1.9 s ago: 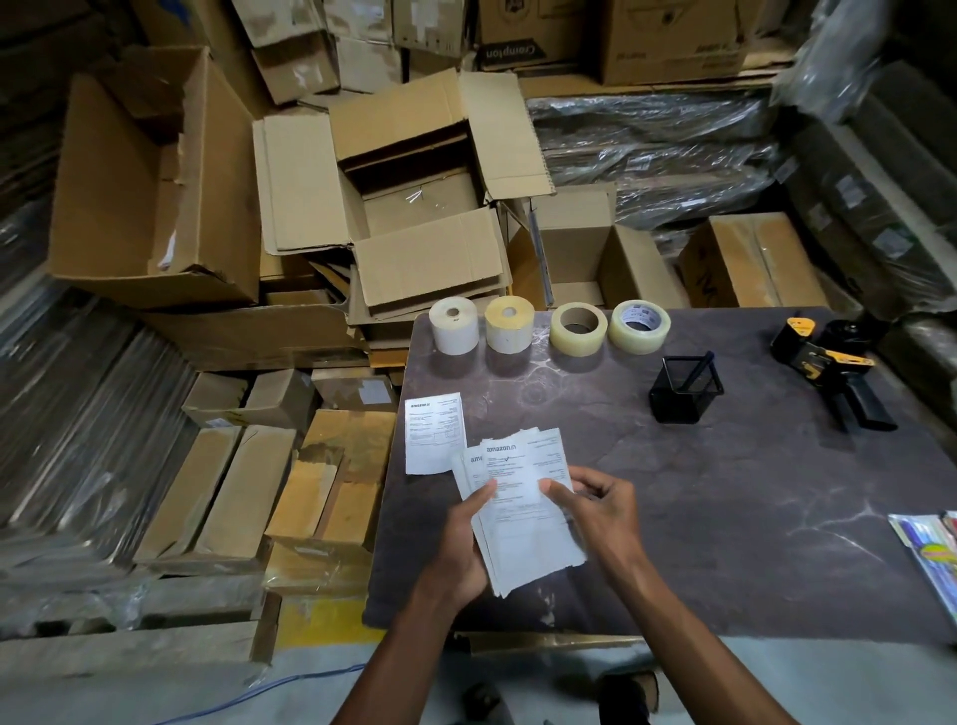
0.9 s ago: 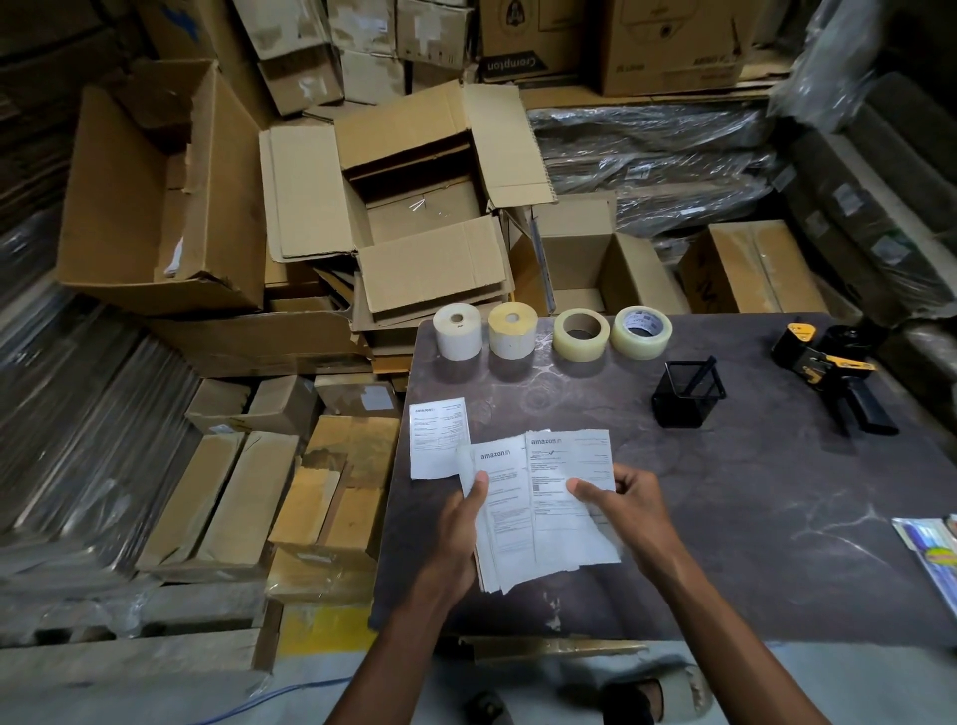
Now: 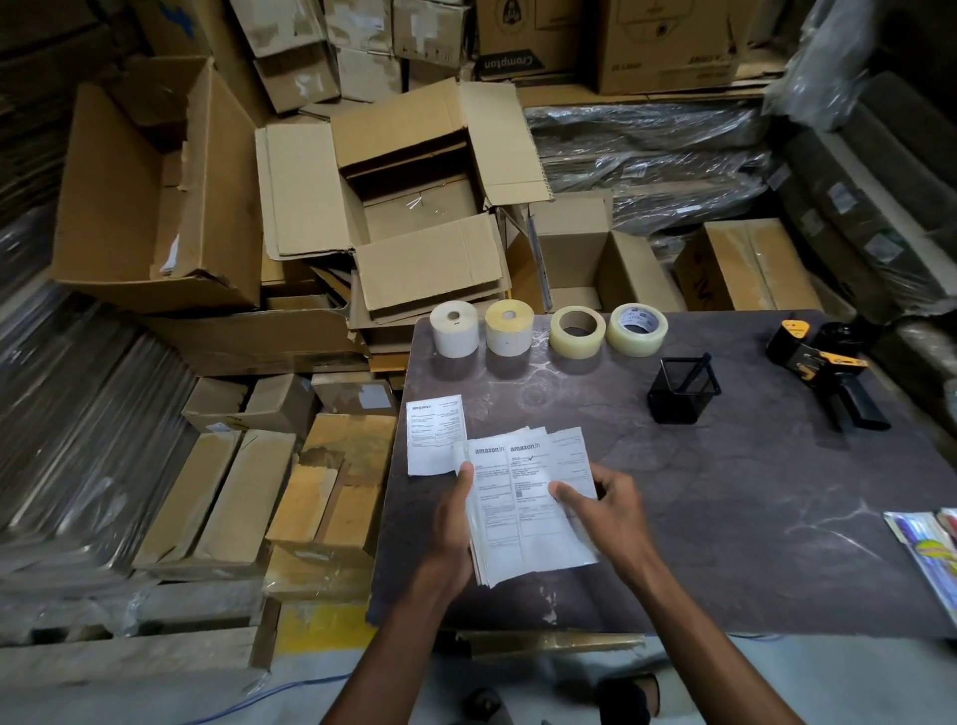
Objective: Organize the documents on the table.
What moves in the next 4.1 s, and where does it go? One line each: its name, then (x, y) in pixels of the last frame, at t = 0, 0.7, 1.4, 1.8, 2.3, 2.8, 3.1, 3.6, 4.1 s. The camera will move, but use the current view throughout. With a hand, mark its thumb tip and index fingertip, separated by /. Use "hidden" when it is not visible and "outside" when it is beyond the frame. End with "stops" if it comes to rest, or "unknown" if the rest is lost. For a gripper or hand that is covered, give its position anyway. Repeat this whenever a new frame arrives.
stack of printed paper documents: (526, 504) (534, 491) (512, 489) (517, 489) (510, 488) (502, 507) (516, 477) (528, 485) (460, 448)
left hand: (473, 467)/(499, 467) (481, 477)/(489, 471) (490, 484)/(481, 470) (484, 488)/(475, 474) (482, 485)/(474, 474) (504, 493)/(487, 485) (510, 493)/(490, 464) (502, 516)/(486, 477) (453, 476)/(427, 444)
right hand: (557, 485)/(553, 471) (584, 478)/(581, 461) (577, 464)/(569, 456) (567, 469)/(556, 465) (558, 469)/(549, 463) (514, 494)/(498, 480) (539, 487)/(536, 464) (545, 501)/(547, 481) (489, 466)/(475, 454)

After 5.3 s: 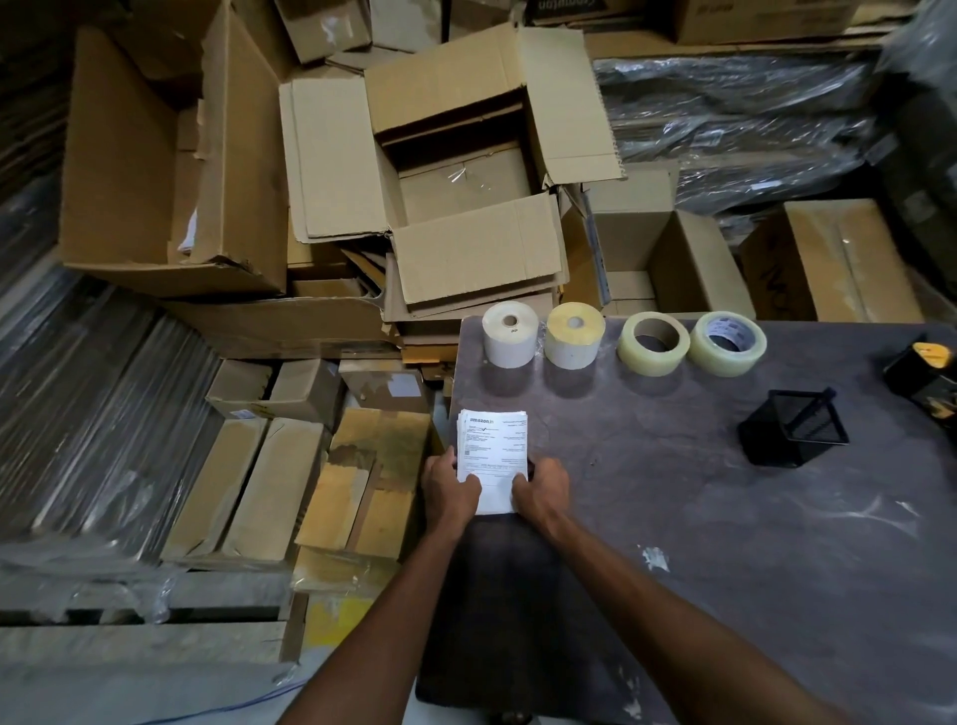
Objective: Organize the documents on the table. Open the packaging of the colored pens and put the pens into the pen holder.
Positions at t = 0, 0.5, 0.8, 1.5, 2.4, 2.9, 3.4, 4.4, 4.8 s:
left hand: (471, 476)/(458, 456) (476, 482)/(467, 455) (477, 486)/(482, 466) (481, 493)/(484, 474) (707, 567)/(723, 573) outside outside outside/(954, 533) outside
right hand: (519, 478)/(517, 478) (542, 491)/(527, 479) (539, 488)/(528, 485) (551, 485)/(540, 494) (751, 571)/(728, 556) outside outside outside outside

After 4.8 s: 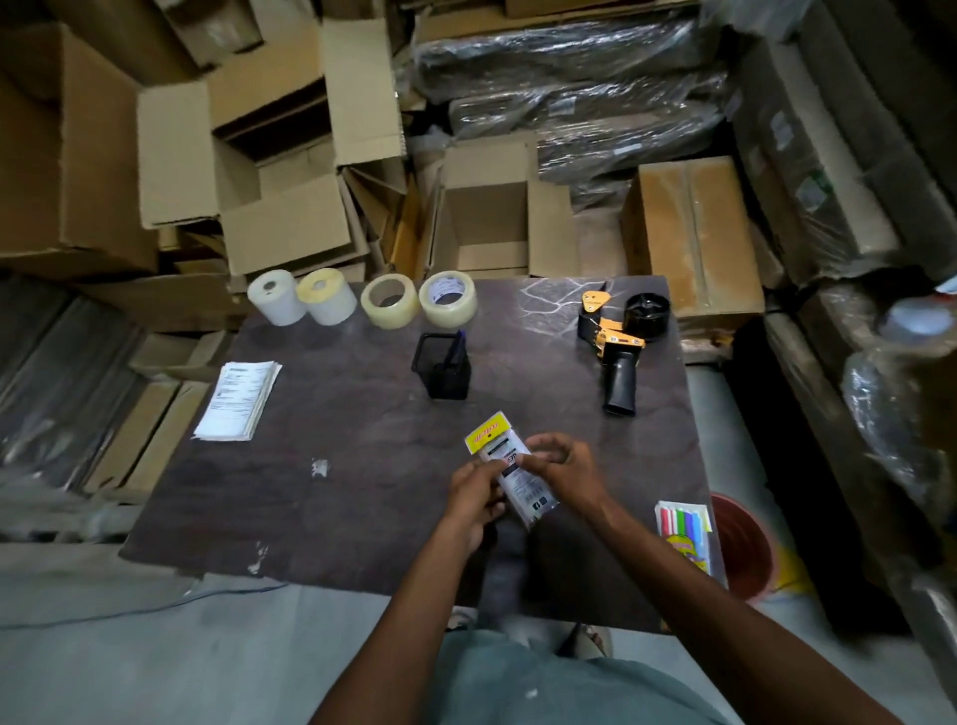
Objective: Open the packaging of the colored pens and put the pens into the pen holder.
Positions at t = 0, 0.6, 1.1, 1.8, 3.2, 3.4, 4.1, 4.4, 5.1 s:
clear pen packet with yellow header: (511, 468) (454, 434) (442, 434) (437, 442) (407, 429) (434, 432) (414, 421) (408, 426) (394, 447)
left hand: (506, 466)/(506, 463) (445, 431)/(451, 426) (435, 427)/(436, 423) (434, 443)/(433, 431) (420, 423)/(410, 415) (442, 425)/(436, 428) (398, 408)/(409, 407) (393, 412)/(402, 409) (378, 431)/(387, 431)
right hand: (518, 466)/(529, 453) (473, 469)/(478, 441) (457, 478)/(468, 458) (451, 491)/(456, 490) (465, 491)/(445, 480) (478, 474)/(456, 476) (479, 466)/(467, 467) (455, 468)/(453, 468) (456, 489)/(456, 484)

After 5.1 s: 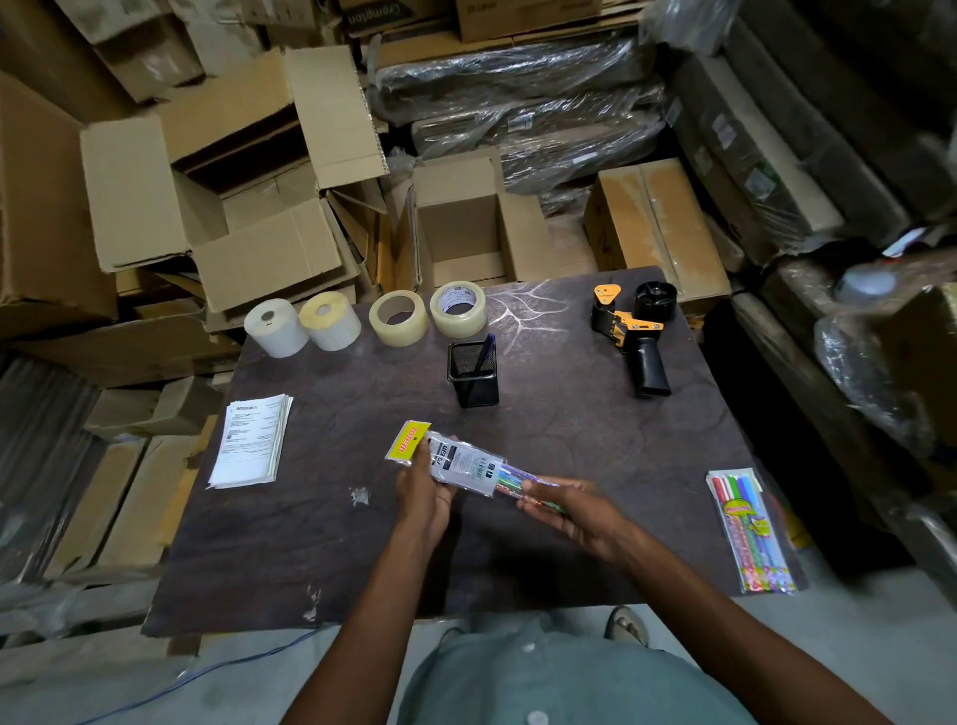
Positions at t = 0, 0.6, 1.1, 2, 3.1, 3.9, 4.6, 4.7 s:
clear pen packet with yellow header: (447, 459) (433, 473) (439, 468) (446, 474) (447, 451) stops
clear pen packet with yellow header: (749, 531) (749, 531) (749, 531) (749, 531) (765, 522) (730, 502) (552, 440) (534, 434)
bunch of colored pens: (531, 489) (533, 482) (551, 450) (550, 451) (631, 455) stops
left hand: (431, 445)/(440, 444) (416, 463)/(421, 464) (430, 472)/(424, 469) (457, 455)/(412, 442) (630, 502)/(639, 490) (683, 488)/(672, 478) (552, 444)/(547, 433) (534, 439)/(530, 427)
right hand: (527, 489)/(520, 485) (556, 485)/(551, 482) (577, 467)/(580, 458) (577, 486)/(587, 458) (696, 509)/(704, 488) (718, 476)/(719, 463) (585, 466)/(584, 440) (566, 472)/(564, 440)

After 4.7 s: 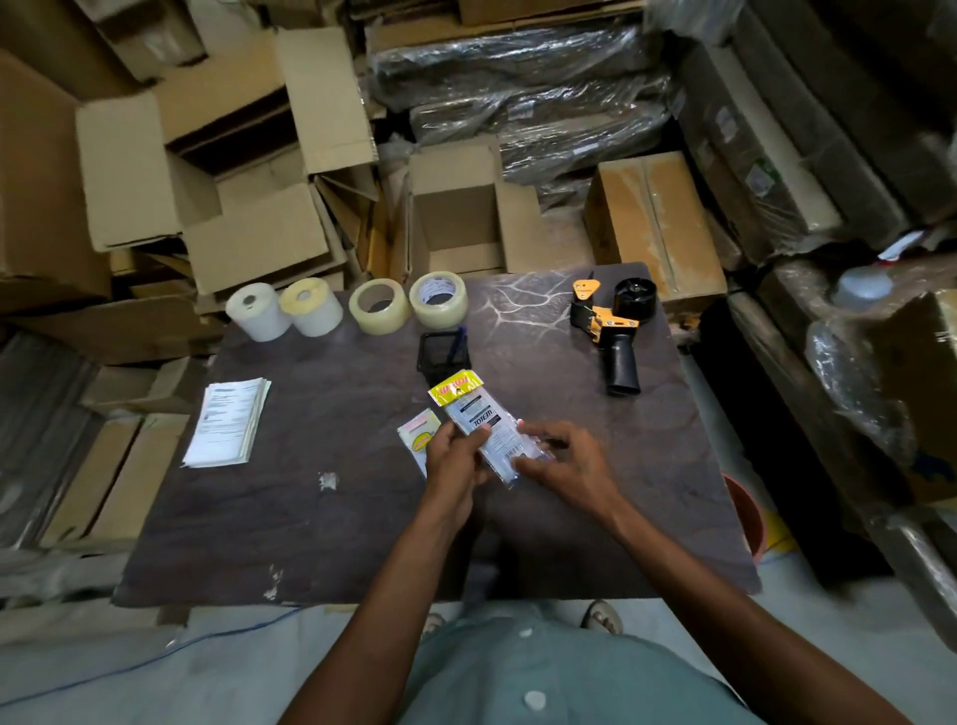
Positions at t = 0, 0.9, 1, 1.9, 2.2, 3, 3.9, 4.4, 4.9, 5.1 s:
clear pen packet with yellow header: (486, 428) (441, 425) (440, 426) (424, 419) (445, 411) (421, 398) (383, 407) (426, 458) (432, 469) (428, 470)
bunch of colored pens: hidden hidden hidden hidden (475, 476) (486, 457) (536, 449) (557, 432) stops
left hand: (490, 432)/(488, 421) (461, 440)/(454, 420) (458, 438)/(452, 419) (435, 410)/(442, 392) (448, 390)/(464, 379) (411, 371)/(441, 362) (375, 388)/(391, 382) (434, 442)/(443, 441) (433, 455)/(436, 449) (430, 455)/(432, 449)
right hand: (518, 467)/(519, 435) (481, 465)/(478, 464) (476, 470)/(472, 470) (491, 460)/(477, 456) (486, 465)/(472, 459) (492, 446)/(481, 438) (559, 466)/(557, 455) (572, 448)/(576, 441) (578, 459)/(570, 448) (579, 456)/(570, 447)

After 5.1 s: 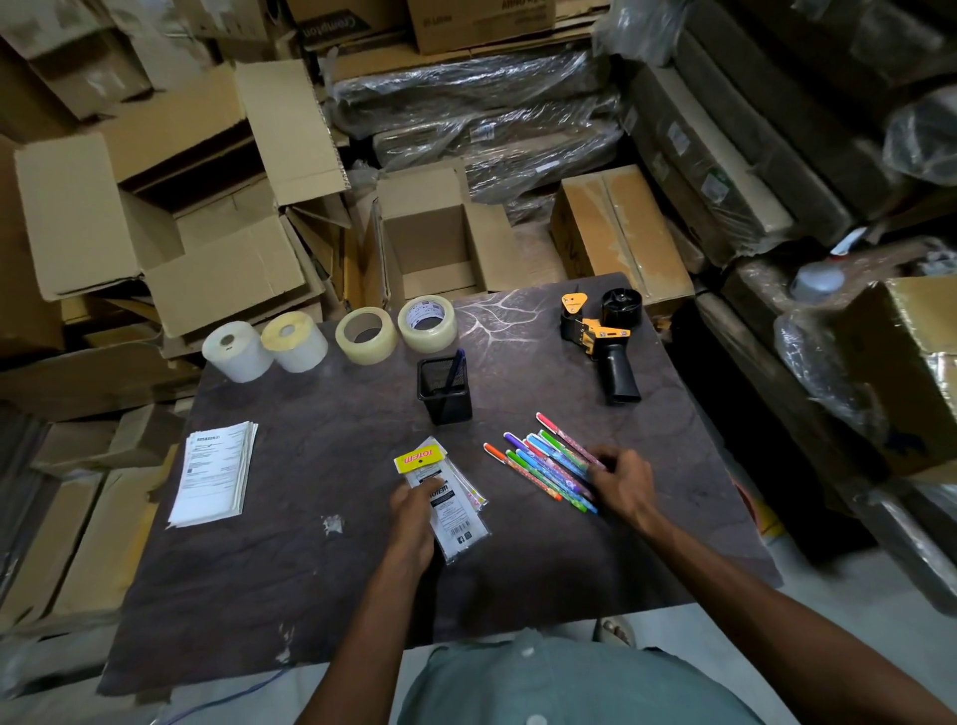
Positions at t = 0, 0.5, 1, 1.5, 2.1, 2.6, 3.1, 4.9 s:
clear pen packet with yellow header: (470, 492) (470, 492) (429, 481) (450, 486) stops
clear pen packet with yellow header: (443, 501) (429, 501) (434, 491) stops
bunch of colored pens: (540, 471) (540, 471) (540, 471) (520, 463) (529, 459) (522, 460) (524, 462) (506, 367)
bunch of colored pens: (568, 448) (567, 453) (569, 457) (556, 455) (545, 448) (530, 454) (537, 459) (514, 366)
left hand: (443, 485)/(443, 479) (429, 491)/(425, 479) (422, 496)/(426, 479) (434, 491)/(427, 480) (533, 515)/(512, 482) (540, 490)/(535, 457) (539, 486)/(528, 460) (534, 387)/(517, 379)
right hand: (592, 469)/(582, 461) (535, 457)/(530, 448) (460, 485)/(464, 481) (517, 473)/(528, 455) (540, 493)/(558, 448) (533, 490)/(550, 457) (531, 475)/(548, 454) (507, 394)/(497, 390)

